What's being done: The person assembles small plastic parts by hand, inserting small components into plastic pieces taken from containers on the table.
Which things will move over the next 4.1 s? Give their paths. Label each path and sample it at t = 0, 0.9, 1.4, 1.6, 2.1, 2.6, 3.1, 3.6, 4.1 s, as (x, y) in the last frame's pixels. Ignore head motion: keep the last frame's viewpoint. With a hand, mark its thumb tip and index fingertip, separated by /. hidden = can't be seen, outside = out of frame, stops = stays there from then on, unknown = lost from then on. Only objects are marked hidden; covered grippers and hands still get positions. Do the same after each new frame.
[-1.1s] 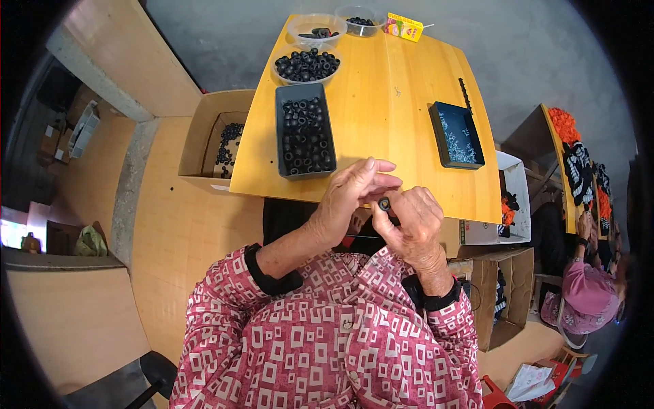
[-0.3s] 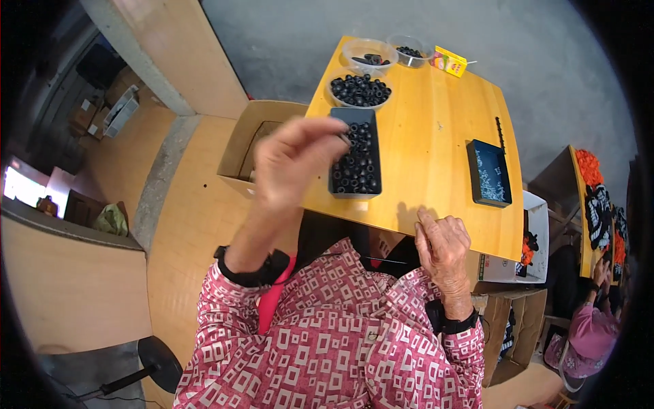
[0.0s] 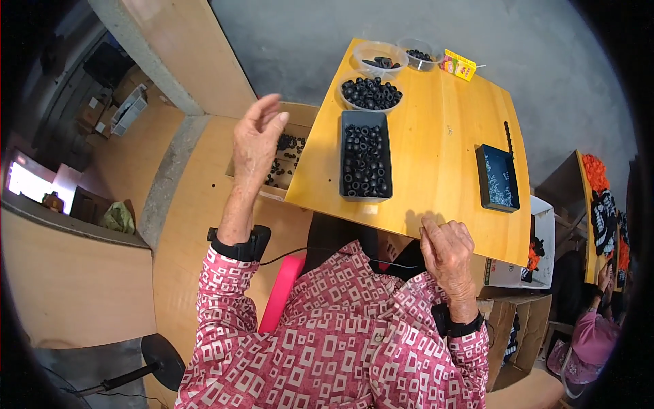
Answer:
left hand: (286, 113)/(281, 100) (397, 175)/(398, 173) (432, 215)/(432, 221) (442, 215)/(444, 220) (441, 217)/(444, 217) (434, 223)/(437, 217) (430, 221)/(433, 224) stops
right hand: (426, 231)/(427, 221) (428, 235)/(433, 220) (436, 236)/(444, 226) (444, 235)/(454, 223) (444, 231)/(453, 219) (442, 232)/(448, 220) (498, 196)/(499, 187) (493, 180)/(493, 171) (518, 165)/(518, 161)

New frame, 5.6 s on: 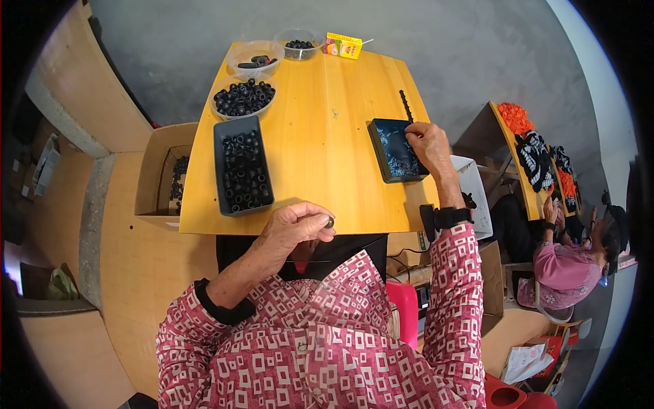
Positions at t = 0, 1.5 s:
right hand: (411, 133)/(410, 129) (405, 151)/(402, 147)

